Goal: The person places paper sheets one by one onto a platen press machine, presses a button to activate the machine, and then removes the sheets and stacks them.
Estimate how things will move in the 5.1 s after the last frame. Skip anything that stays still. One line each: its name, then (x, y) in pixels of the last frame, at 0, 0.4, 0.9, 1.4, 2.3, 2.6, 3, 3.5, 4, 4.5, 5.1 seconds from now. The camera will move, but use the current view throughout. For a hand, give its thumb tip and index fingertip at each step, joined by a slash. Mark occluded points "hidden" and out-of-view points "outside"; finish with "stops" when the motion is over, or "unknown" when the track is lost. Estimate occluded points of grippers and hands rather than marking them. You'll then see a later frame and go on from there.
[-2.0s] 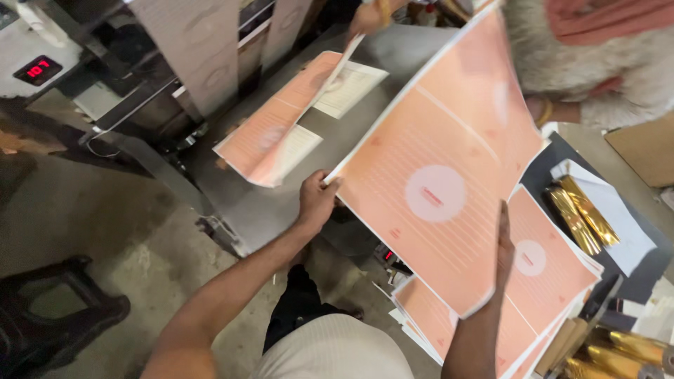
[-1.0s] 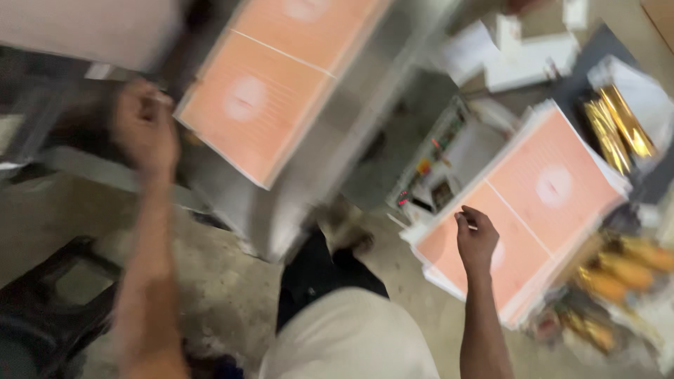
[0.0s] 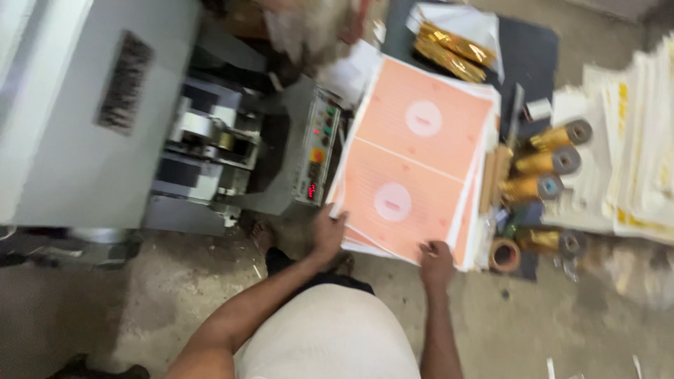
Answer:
peach printed paper sheet: (409, 160) (386, 128) (252, 105) (200, 124) hidden hidden hidden (159, 91) hidden hidden hidden
peach printed paper sheet: hidden (388, 156) (388, 156) (388, 156) (401, 158) (401, 158) (404, 158) stops
left hand: (350, 210)/(342, 200) (258, 126)/(260, 112) (151, 174)/(146, 173) (105, 192)/(99, 196) (333, 221)/(318, 201) (330, 215)/(312, 200) (351, 202)/(344, 190) unknown
right hand: (421, 243)/(429, 240) (411, 168)/(408, 157) (271, 113)/(280, 98) (252, 136)/(258, 127) (387, 237)/(389, 239) (379, 238)/(385, 240) (421, 229)/(431, 228) (390, 218)/(397, 218) (425, 257)/(422, 265) (438, 261)/(435, 264) (394, 231)/(396, 232)

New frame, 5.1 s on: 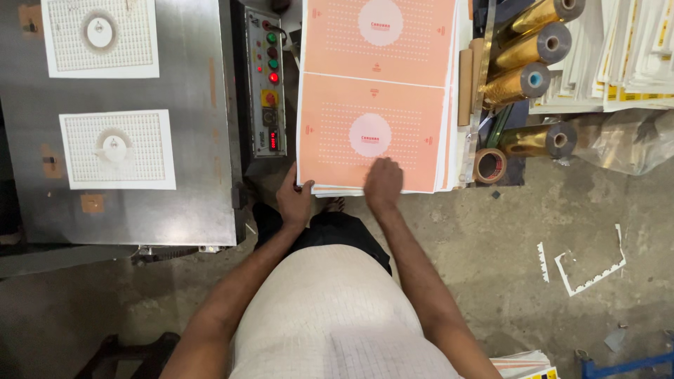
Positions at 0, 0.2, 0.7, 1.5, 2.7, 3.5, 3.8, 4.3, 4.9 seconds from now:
peach printed paper sheet: (375, 81) (373, 84) (394, 77) (70, 82) (26, 98) stops
peach printed paper sheet: hidden hidden (333, 85) (333, 85) (333, 85) (333, 85) (333, 85) (376, 88) (389, 78)
left hand: (313, 180)/(297, 160) (312, 182)/(297, 163) (359, 113)/(358, 91) (82, 176)/(77, 177) (85, 287)/(79, 285) (289, 208)/(278, 189) (321, 176)/(312, 162) (320, 177)/(305, 163) (334, 82)/(339, 71)
right hand: (376, 165)/(379, 165) (361, 165)/(364, 166) (438, 150)/(451, 134) (180, 105)/(188, 87) (247, 92)/(253, 56) (323, 146)/(325, 134) (435, 162)/(437, 163) (358, 168)/(362, 167) (432, 130)/(440, 114)

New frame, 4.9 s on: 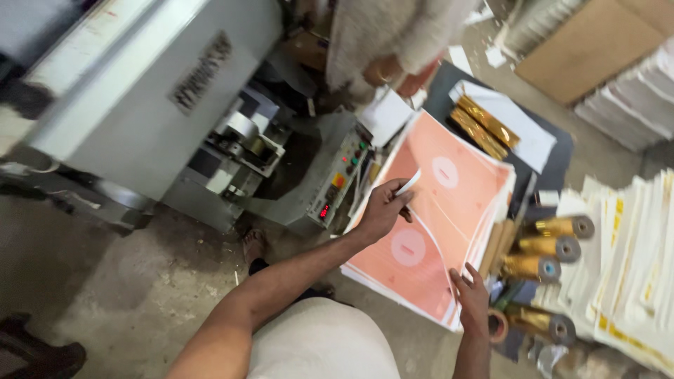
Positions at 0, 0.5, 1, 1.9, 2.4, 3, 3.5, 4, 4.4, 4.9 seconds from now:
peach printed paper sheet: (448, 211) (357, 84) (247, 108) hidden hidden (133, 52) (133, 52) hidden hidden hidden
peach printed paper sheet: (400, 258) (400, 258) (400, 258) (400, 258) (438, 213) (391, 156) (254, 106) (216, 100) stops
left hand: (410, 193)/(416, 188) (246, 133)/(247, 131) (171, 152)/(168, 150) (214, 162)/(214, 155) (357, 263)/(353, 242) (295, 126)/(296, 114) (178, 149)/(174, 148) (122, 144)/(107, 142) (216, 147)/(217, 142) (333, 241)/(327, 226)
right hand: (454, 271)/(463, 263) (386, 151)/(383, 138) (290, 152)/(302, 143) (424, 276)/(430, 278) (411, 293)/(414, 297) (416, 200)/(409, 189) (295, 130)/(308, 121) (296, 147)/(302, 142) (404, 266)/(410, 263) (388, 282)/(404, 273)

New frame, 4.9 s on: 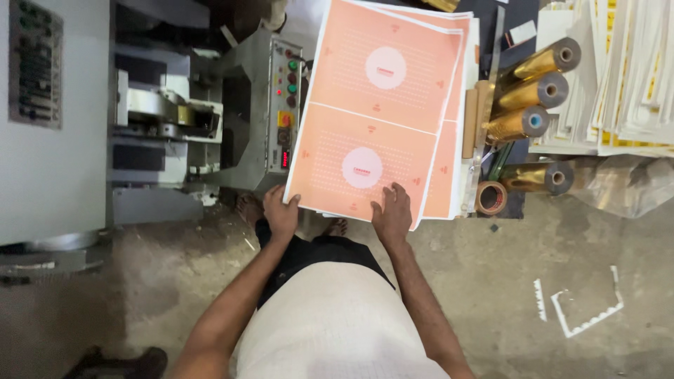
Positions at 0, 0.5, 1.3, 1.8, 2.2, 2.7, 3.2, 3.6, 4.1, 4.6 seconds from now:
peach printed paper sheet: (373, 118) (395, 110) (42, 76) outside outside outside outside outside hidden hidden
peach printed paper sheet: hidden (337, 123) (337, 123) (337, 123) (337, 123) (371, 122) (361, 102) (189, 3) (94, 85) (7, 89)
left hand: (301, 191)/(288, 179) (392, 128)/(393, 108) (103, 169)/(98, 168) (35, 192)/(29, 195) (85, 181)/(83, 173) (304, 192)/(296, 193) (305, 119)/(309, 107) (123, 121)/(129, 117) (85, 176)/(79, 178) outside
right hand: (374, 204)/(385, 188) (430, 173)/(437, 154) (210, 82)/(218, 65) (209, 114)/(213, 100) (397, 187)/(413, 184) (409, 217)/(408, 221) (401, 180)/(392, 178) (307, 67)/(296, 71) (204, 108)/(223, 113) (294, 134)/(299, 129)

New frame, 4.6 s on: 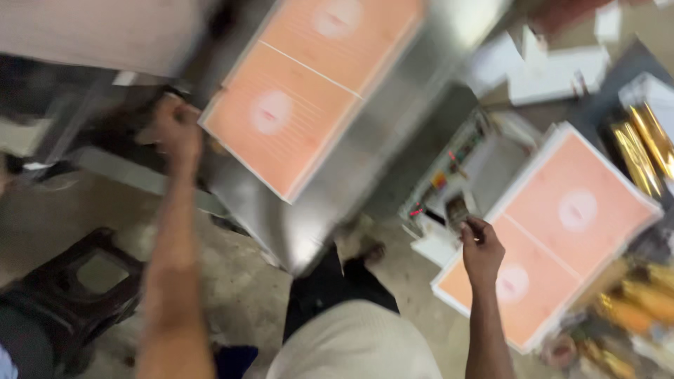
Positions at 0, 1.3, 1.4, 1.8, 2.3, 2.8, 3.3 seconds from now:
peach printed paper sheet: (544, 245) (561, 253) (558, 229) (482, 75) (347, 98) (293, 67) hidden
left hand: (195, 105)/(185, 99) (525, 266)/(526, 252) (532, 250)/(535, 234) (337, 139)/(331, 137) (248, 133)/(238, 132) (190, 104)/(191, 92) (452, 275)/(442, 240)
right hand: (465, 228)/(469, 224) (533, 303)/(543, 293) (531, 278)/(541, 265) (494, 165)/(500, 148) (406, 146)/(413, 133) (508, 277)/(515, 280) (492, 296)/(494, 301)

